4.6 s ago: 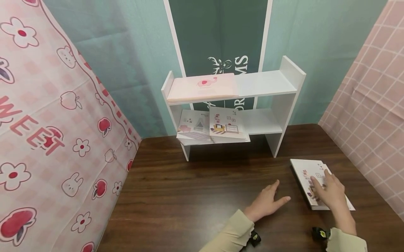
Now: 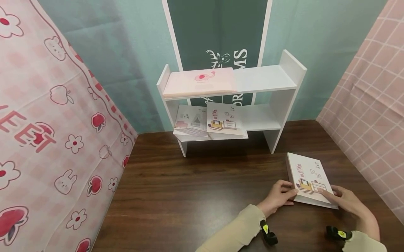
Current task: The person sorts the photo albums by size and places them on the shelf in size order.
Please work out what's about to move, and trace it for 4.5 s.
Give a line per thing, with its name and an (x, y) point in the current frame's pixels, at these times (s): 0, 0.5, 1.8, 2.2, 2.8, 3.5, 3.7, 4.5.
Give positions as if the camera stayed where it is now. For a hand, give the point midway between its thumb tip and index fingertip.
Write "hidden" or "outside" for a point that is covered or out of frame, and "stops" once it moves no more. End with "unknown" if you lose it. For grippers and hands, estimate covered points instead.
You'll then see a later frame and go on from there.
stack of white illustrated photo albums: (311, 178) (307, 175) (296, 172) (293, 171) (290, 169) (287, 165) (287, 163) (284, 156)
left hand: (302, 190) (297, 185) (284, 185) (280, 185) (277, 184) (274, 181) (273, 180) (270, 174)

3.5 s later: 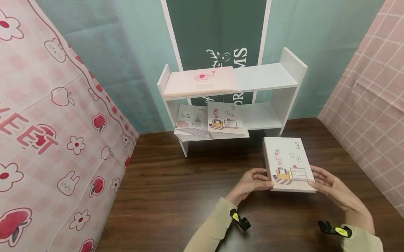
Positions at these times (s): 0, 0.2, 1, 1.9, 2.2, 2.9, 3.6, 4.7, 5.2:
stack of white illustrated photo albums: (288, 163) (288, 162) (286, 154) (277, 148) (275, 146) (275, 144) (272, 142) (270, 134) (268, 133)
left hand: (276, 179) (275, 178) (272, 173) (264, 166) (262, 164) (262, 162) (259, 158) (258, 148) (257, 147)
right hand: (317, 177) (316, 176) (315, 168) (306, 163) (303, 160) (305, 159) (302, 157) (299, 148) (298, 149)

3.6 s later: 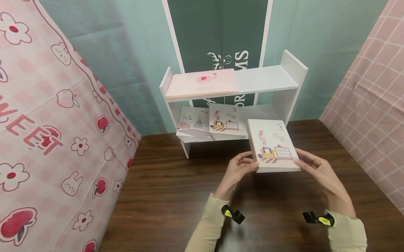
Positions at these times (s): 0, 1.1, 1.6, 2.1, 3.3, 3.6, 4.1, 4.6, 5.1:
stack of white illustrated photo albums: (273, 143) (271, 136) (269, 134) (270, 134) (267, 130) (267, 130) (266, 128) (264, 124) (263, 122)
left hand: (260, 159) (259, 149) (258, 148) (262, 153) (263, 153) (264, 152) (264, 150) (263, 148) (263, 146)
right hand: (303, 158) (301, 149) (299, 150) (294, 155) (291, 153) (291, 153) (288, 155) (286, 152) (285, 150)

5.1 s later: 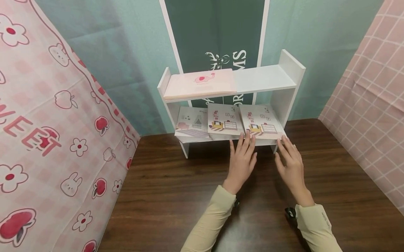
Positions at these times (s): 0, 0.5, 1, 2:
left hand: (261, 146) (260, 143) (260, 140) (261, 137)
right hand: (283, 149) (282, 146) (281, 144) (279, 139)

